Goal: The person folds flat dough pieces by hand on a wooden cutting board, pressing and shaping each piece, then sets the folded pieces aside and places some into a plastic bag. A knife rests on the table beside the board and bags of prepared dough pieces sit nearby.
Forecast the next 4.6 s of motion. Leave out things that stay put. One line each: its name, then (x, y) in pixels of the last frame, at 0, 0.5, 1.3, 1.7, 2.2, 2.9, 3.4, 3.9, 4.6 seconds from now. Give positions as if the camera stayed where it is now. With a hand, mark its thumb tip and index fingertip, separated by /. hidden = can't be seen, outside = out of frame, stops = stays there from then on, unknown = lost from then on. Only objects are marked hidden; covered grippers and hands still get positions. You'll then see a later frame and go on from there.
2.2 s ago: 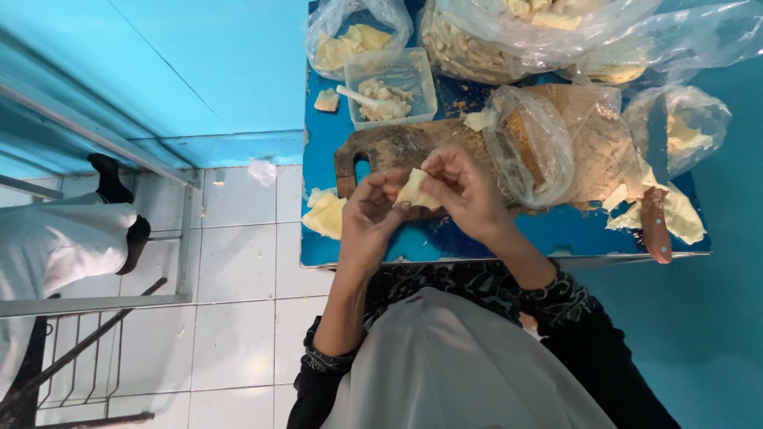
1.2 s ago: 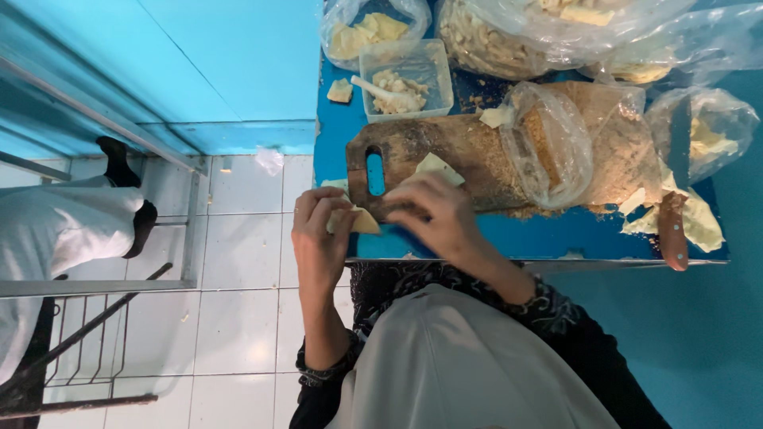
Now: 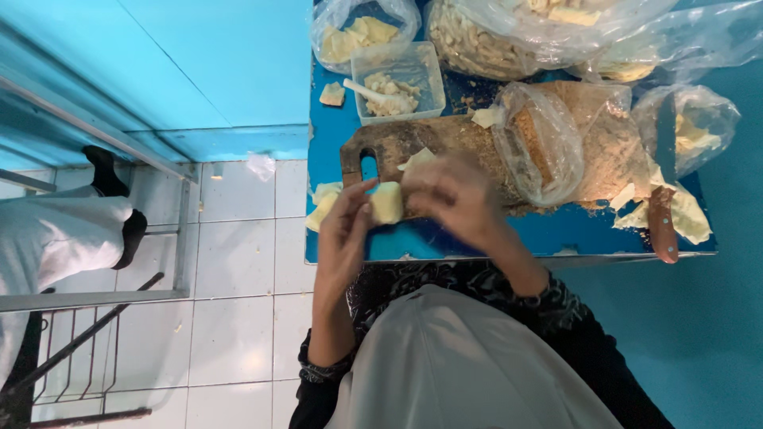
pale yellow dough sheet: hidden hidden hidden hidden hidden hidden hidden (415, 228) (415, 181)
small stack of dough sheets: (385, 204) (409, 196) (370, 211) (365, 213) (384, 208) (390, 210) (344, 218) (330, 215) (330, 215)
left hand: (368, 204)/(373, 180) (411, 212)/(395, 184) (351, 210)/(348, 193) (351, 212)/(348, 195) (368, 215)/(368, 191) (376, 214)/(369, 195) (336, 222)/(331, 208) (391, 226)/(395, 216) (403, 209)/(403, 185)
right hand: (409, 204)/(407, 178) (421, 205)/(422, 198) (424, 188)/(425, 180) (446, 168)/(442, 153) (412, 195)/(411, 172) (442, 183)/(439, 183) (408, 201)/(415, 195) (430, 226)/(423, 192) (425, 201)/(425, 161)

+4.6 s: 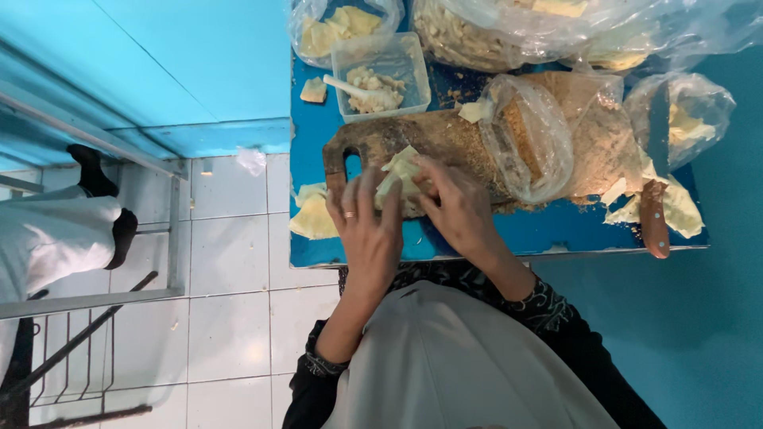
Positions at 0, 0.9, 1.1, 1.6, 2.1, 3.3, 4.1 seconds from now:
left hand: (393, 206)/(392, 182) (418, 206)/(407, 185) (418, 206)/(405, 183) (422, 211)/(406, 187) (417, 209)/(407, 190) (382, 207)/(369, 200) (381, 205)/(378, 203)
right hand: (415, 197)/(414, 157) (446, 104)/(426, 90) (446, 100)/(424, 88) (445, 187)/(404, 176) (463, 170)/(438, 146) (544, 184)/(528, 154) (411, 218)/(402, 199)

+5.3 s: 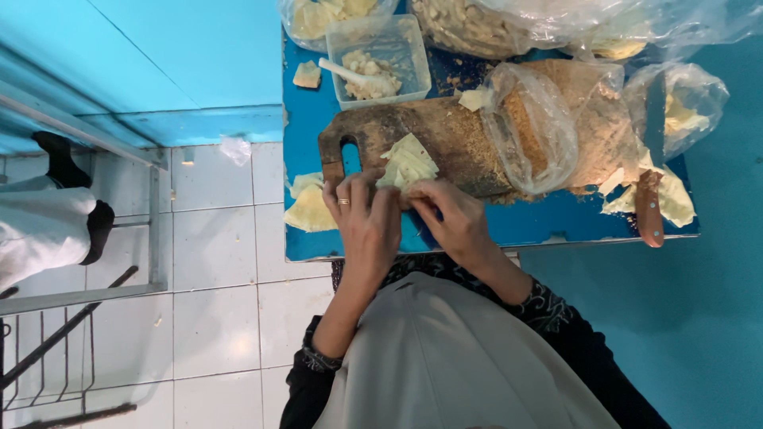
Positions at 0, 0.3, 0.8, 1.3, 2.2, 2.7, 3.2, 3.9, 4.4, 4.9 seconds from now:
pale yellow dough sheet: (405, 175) (406, 180) (407, 177) (406, 171) (407, 160) (406, 158) (408, 150) (440, 129) hidden hidden
left hand: (394, 197)/(393, 192) (395, 206)/(394, 193) (400, 184)/(392, 176) (392, 181)/(389, 174) (394, 176)/(391, 167) (392, 172)/(390, 169) (398, 185)/(385, 156) (394, 182)/(382, 159) (393, 183)/(382, 168) (372, 193)/(360, 187)
right hand: (411, 200)/(414, 187) (413, 214)/(415, 192) (413, 187)/(420, 175) (411, 186)/(422, 179) (409, 178)/(414, 167) (410, 172)/(417, 164) (411, 142)/(421, 135) (450, 131)/(452, 114) outside (527, 147)/(521, 131)

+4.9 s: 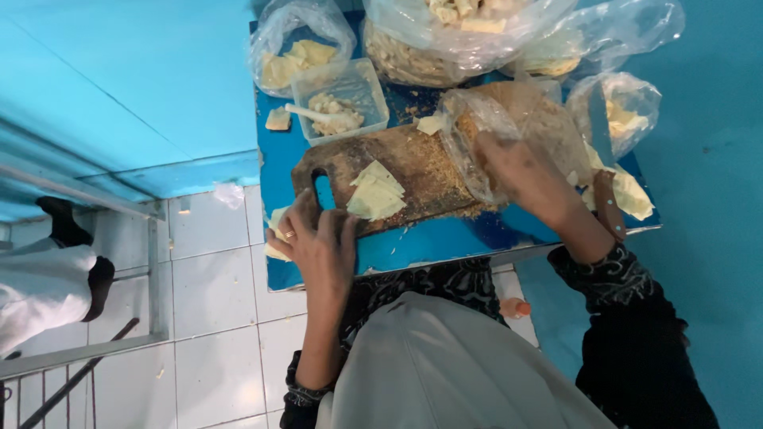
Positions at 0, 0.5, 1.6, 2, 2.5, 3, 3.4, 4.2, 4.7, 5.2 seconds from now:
pale yellow dough sheet: (376, 194) (376, 194) (380, 187) (379, 189) (380, 190) (381, 187) (381, 185) (379, 181) (376, 177) (381, 169)
left hand: (355, 219)/(342, 215) (362, 210)/(353, 210) (373, 206)/(369, 201) (375, 204)/(369, 196) (371, 216)/(368, 204) (375, 200)/(368, 189) (371, 194)/(366, 185) (373, 200)/(367, 191) (357, 185)/(351, 170) (327, 207)/(322, 195)
right hand: (495, 161)/(487, 147) (502, 174)/(497, 152) (418, 210)/(406, 200) (404, 202)/(404, 189) (396, 229)/(393, 205) (388, 197)/(397, 184) (392, 194)/(398, 187) (393, 194)/(400, 188) (387, 174)/(396, 164) (386, 178)/(395, 165)

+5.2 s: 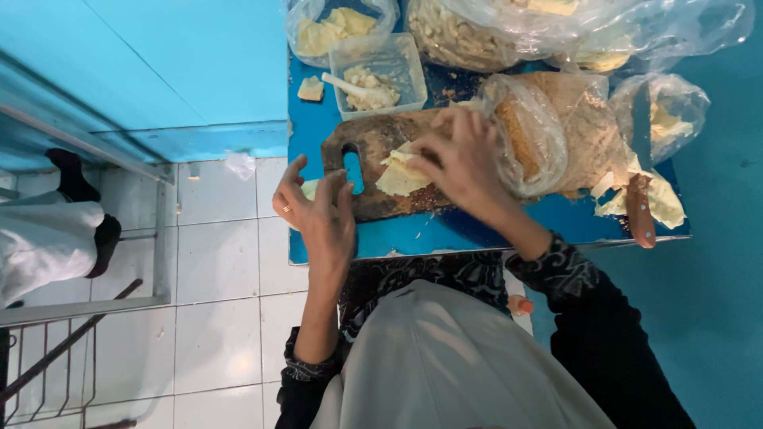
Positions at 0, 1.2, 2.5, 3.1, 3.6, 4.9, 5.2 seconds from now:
pale yellow dough sheet: (408, 153) (411, 204) hidden hidden hidden hidden hidden
left hand: (348, 186)/(344, 173) (407, 207)/(401, 199) (368, 187)/(360, 176) (380, 189)/(369, 178) (377, 184)/(373, 172) (391, 194)/(389, 184) (394, 187)/(387, 176)
right hand: (409, 162)/(419, 150) (427, 202)/(417, 195) unknown

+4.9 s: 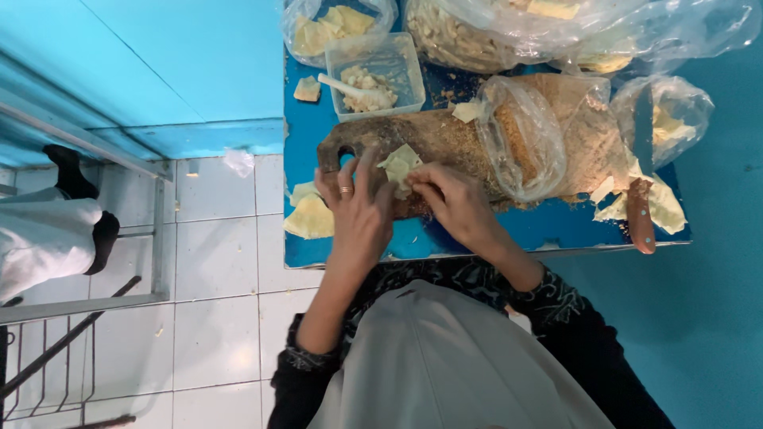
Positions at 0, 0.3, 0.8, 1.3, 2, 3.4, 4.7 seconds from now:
pale yellow dough sheet: (401, 169) (401, 164) (398, 162) (400, 156) (401, 141) hidden hidden
left hand: (389, 195)/(387, 185) (391, 188)/(385, 177) (382, 179)/(379, 170) (378, 171)/(381, 151) (356, 166)/(361, 138) (428, 137)/(414, 128) (476, 90)/(474, 84)
right hand: (416, 186)/(414, 172) (406, 191)/(409, 177) (405, 180)/(408, 172) (403, 171)/(406, 161) (393, 136)/(403, 123) unknown

